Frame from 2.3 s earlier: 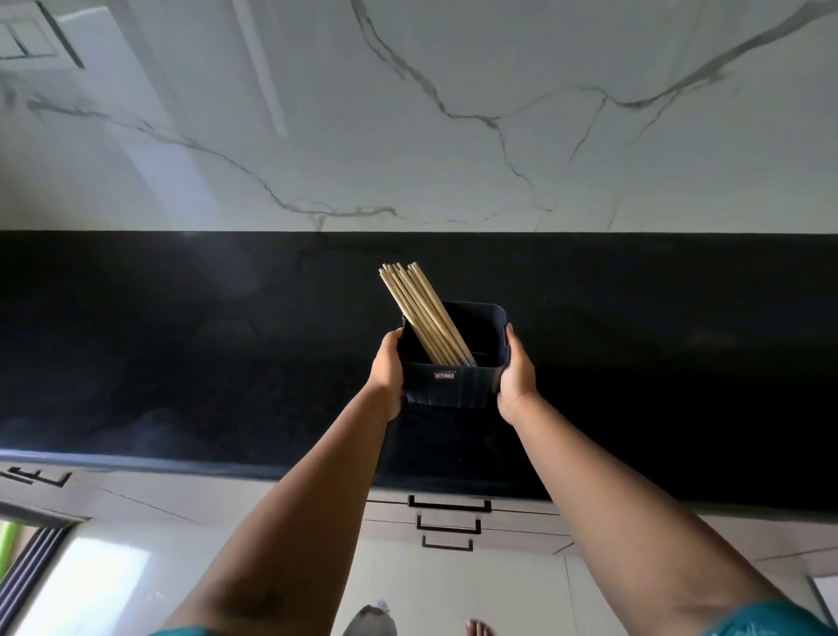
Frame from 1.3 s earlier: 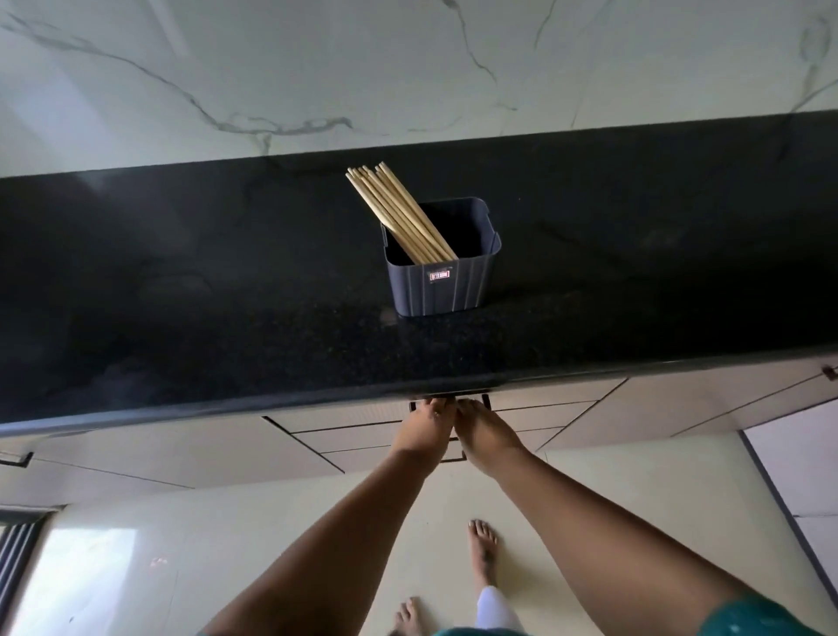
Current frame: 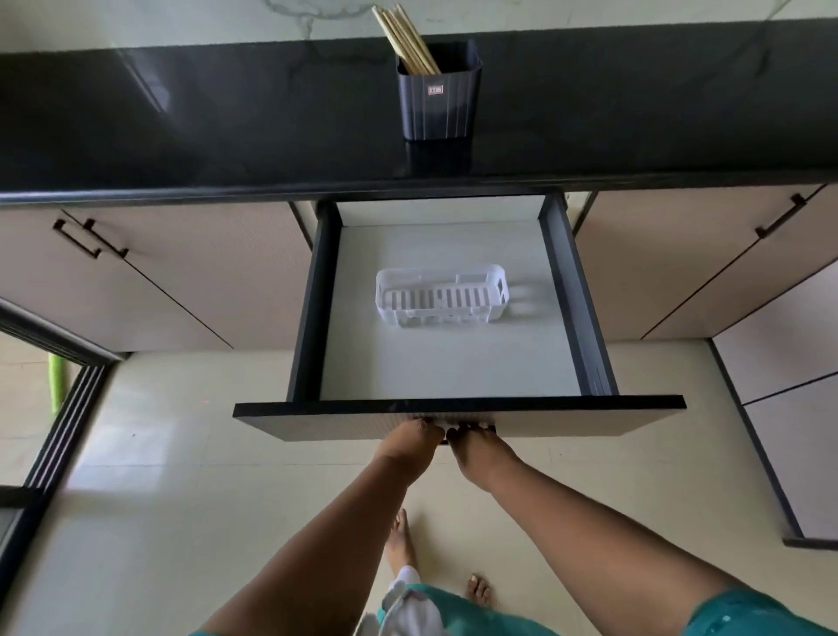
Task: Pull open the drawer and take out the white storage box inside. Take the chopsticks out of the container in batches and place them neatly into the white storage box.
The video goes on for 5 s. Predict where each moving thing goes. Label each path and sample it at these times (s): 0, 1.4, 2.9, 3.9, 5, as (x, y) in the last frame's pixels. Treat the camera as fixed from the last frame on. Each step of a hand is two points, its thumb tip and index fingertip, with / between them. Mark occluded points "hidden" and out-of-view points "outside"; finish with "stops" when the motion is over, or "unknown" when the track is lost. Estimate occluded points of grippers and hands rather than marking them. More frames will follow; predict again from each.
kitchen drawer with dark sides: (452, 328) (443, 304) stops
bunch of wooden chopsticks: hidden hidden hidden outside (430, 311)
left hand: (434, 432)/(437, 437) (430, 172)/(421, 165) (411, 82)/(416, 54) outside (380, 311)/(385, 319)
right hand: (466, 445)/(456, 439) (437, 178)/(443, 183) (443, 79)/(447, 64) unknown

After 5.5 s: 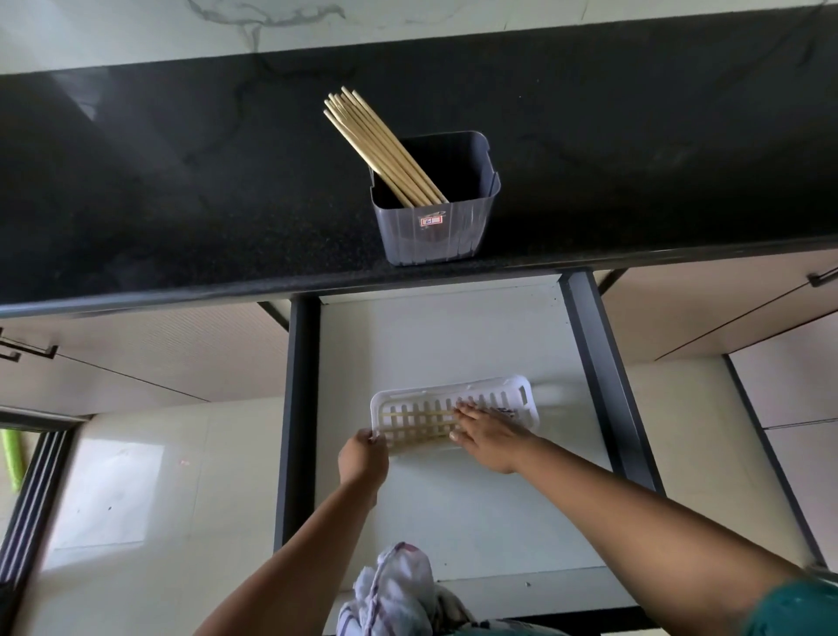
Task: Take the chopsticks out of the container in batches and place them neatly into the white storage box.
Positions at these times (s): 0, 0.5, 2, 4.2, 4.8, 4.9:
bunch of wooden chopsticks: hidden hidden hidden (403, 128) outside outside
left hand: (377, 439)/(386, 445) (374, 437)/(386, 447) (367, 407)/(363, 413) (360, 176)/(371, 150) outside outside
right hand: (453, 430)/(455, 402) (442, 441)/(442, 426) (543, 392)/(539, 413) (420, 156)/(422, 145) (405, 52)/(403, 42) (408, 66)/(404, 24)

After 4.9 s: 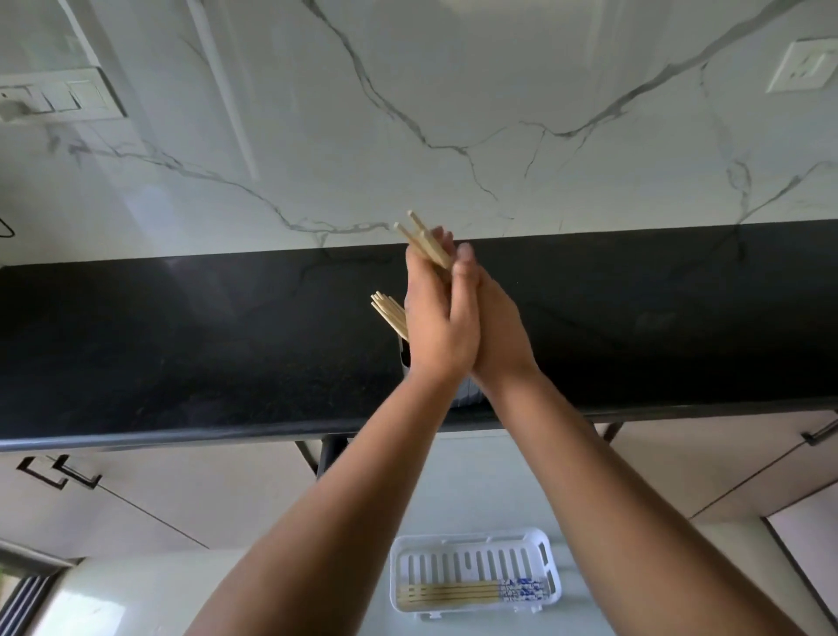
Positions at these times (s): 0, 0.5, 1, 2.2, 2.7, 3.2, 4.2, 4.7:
bunch of wooden chopsticks: (441, 258) (454, 513) (461, 542) (466, 564) (468, 553) (469, 551) (473, 565) (470, 566)
left hand: (460, 246)/(459, 238) (402, 482)/(412, 477) (407, 511)/(423, 522) (468, 605)/(434, 558) (461, 613)/(454, 569) (455, 607)/(439, 539) (469, 599)/(443, 546) (462, 495)/(448, 475)
right hand: (439, 295)/(437, 270) (496, 530)/(505, 526) (486, 549)/(497, 542) (486, 565)/(495, 541) (480, 588)/(498, 591) (473, 585)/(493, 533) (477, 592)/(493, 538) (467, 495)/(465, 489)

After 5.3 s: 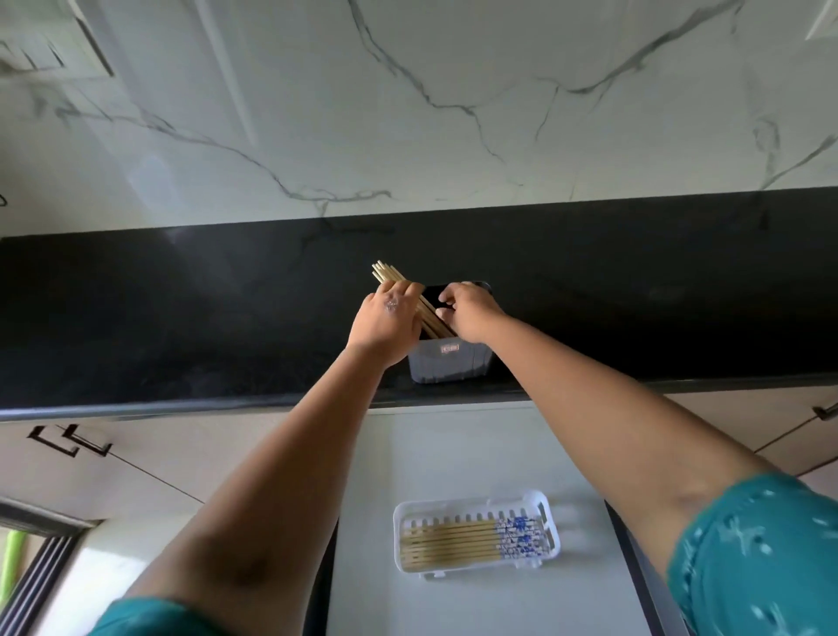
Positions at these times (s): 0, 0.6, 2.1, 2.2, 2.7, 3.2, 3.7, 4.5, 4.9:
bunch of wooden chopsticks: hidden (430, 285) (453, 499) (453, 499) (462, 521) (467, 532) (467, 523) stops
left hand: (411, 313)/(414, 287) (408, 308)/(420, 274) (469, 483)/(481, 474) (466, 485)/(478, 475) (485, 511)/(495, 507) (402, 506)/(405, 494) (465, 564)/(429, 517) (470, 577)/(438, 514) (460, 575)/(434, 511)
right hand: (446, 312)/(446, 300) (437, 311)/(450, 301) (544, 445)/(505, 458) (524, 453)/(506, 459) (515, 556)/(498, 530) (530, 520)/(506, 500) (502, 523)/(501, 512) (484, 532)/(513, 501) (485, 529)/(512, 498)

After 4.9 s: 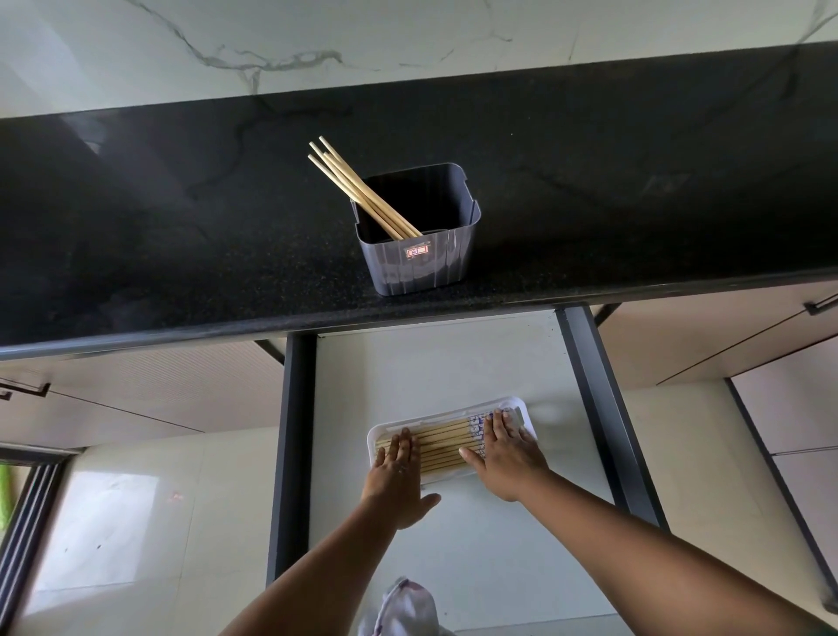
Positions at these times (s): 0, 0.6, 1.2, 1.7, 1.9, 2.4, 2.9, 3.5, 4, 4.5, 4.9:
bunch of wooden chopsticks: (367, 193) (367, 193) (367, 193) (367, 193) (367, 193) (367, 193) (370, 190) (395, 167) (421, 276) (441, 442) (442, 450)
left hand: (439, 490)/(412, 431) (463, 477)/(419, 427) (352, 420)/(377, 437) (358, 420)/(348, 424) (380, 390)/(349, 375) (364, 206)/(353, 198) (351, 214)/(339, 204) (360, 207)/(343, 196) (407, 242)/(414, 226) (368, 445)/(374, 438) (377, 460)/(382, 468)
right hand: (464, 446)/(492, 413) (473, 426)/(483, 417) (535, 396)/(518, 417) (543, 400)/(541, 412) (498, 379)/(513, 369) (401, 196)/(400, 169) (408, 212)/(398, 210) (398, 199)/(417, 198) (433, 292)/(420, 267) (493, 449)/(501, 434) (483, 449)/(485, 422)

